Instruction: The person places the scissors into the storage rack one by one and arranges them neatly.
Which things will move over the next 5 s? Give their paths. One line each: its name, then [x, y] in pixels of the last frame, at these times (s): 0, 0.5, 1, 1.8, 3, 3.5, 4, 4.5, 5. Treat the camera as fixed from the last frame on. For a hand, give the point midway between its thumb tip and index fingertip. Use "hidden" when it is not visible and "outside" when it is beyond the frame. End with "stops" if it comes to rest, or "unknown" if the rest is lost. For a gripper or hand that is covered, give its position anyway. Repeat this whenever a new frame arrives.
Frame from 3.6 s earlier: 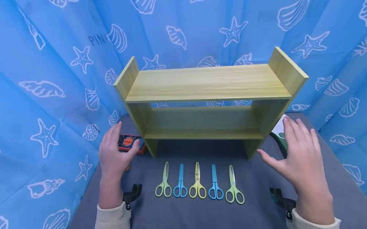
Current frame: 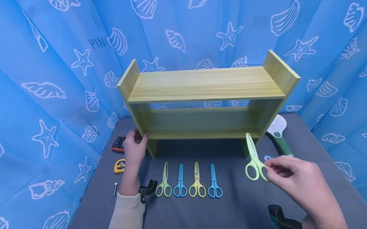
light green scissors: [255, 162] [268, 134] [247, 86] [179, 50] [141, 88] stops
right hand: [269, 169] [284, 142] [265, 92] [194, 55] [155, 90] [165, 79] [199, 100] [221, 128] [220, 155]

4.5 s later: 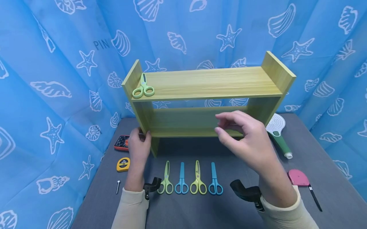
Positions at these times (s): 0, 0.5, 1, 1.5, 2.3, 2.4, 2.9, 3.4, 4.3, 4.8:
blue scissors: [214, 181] [214, 181] [214, 181] [214, 181] [225, 166] [227, 164] [236, 147] [233, 117] [176, 76] [163, 86]
right hand: [220, 125] [220, 151] [221, 172] [224, 187] [235, 173] [239, 170] [248, 154] [246, 123] [188, 80] [173, 89]

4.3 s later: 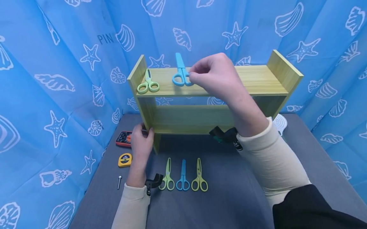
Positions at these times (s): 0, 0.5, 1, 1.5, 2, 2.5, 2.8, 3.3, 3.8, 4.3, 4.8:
blue scissors: [182, 73] [168, 83] stops
yellow scissors: [200, 177] [200, 177] [200, 177] [200, 177] [200, 177] [200, 177] [200, 177] [199, 178] [200, 176] [219, 166] [250, 138]
right hand: [195, 77] [178, 86] [196, 87] [225, 114] [225, 139] [214, 164] [211, 172] [209, 180] [210, 183] [230, 172] [264, 145]

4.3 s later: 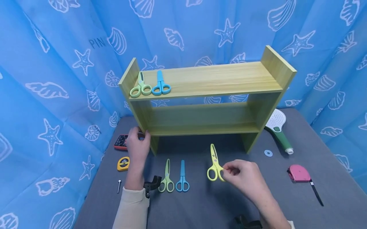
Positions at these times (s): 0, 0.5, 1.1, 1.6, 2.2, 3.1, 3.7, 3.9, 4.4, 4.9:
yellow scissors: [216, 166] [244, 137] [240, 88] [194, 67] [181, 83] stops
right hand: [228, 171] [259, 144] [257, 91] [210, 71] [194, 86] [234, 85] [236, 126] [228, 137] [204, 165] [189, 179]

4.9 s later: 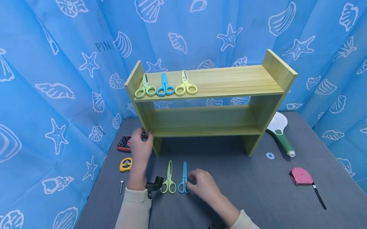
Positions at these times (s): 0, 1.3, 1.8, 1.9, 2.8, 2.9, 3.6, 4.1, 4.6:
blue scissors: [185, 179] [214, 162] [233, 139] [233, 132] [207, 80] [206, 83] stops
right hand: [191, 181] [225, 168] [245, 146] [246, 139] [219, 83] [217, 85] [227, 82] [238, 108] [228, 135]

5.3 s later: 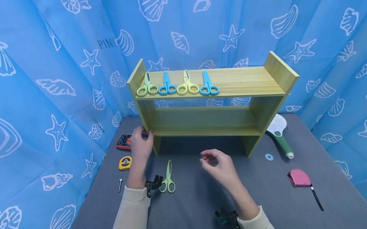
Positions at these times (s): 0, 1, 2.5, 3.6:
light green scissors: [168, 179] [168, 178] [233, 152] [233, 84]
right hand: [204, 159] [175, 183] [246, 159] [247, 86]

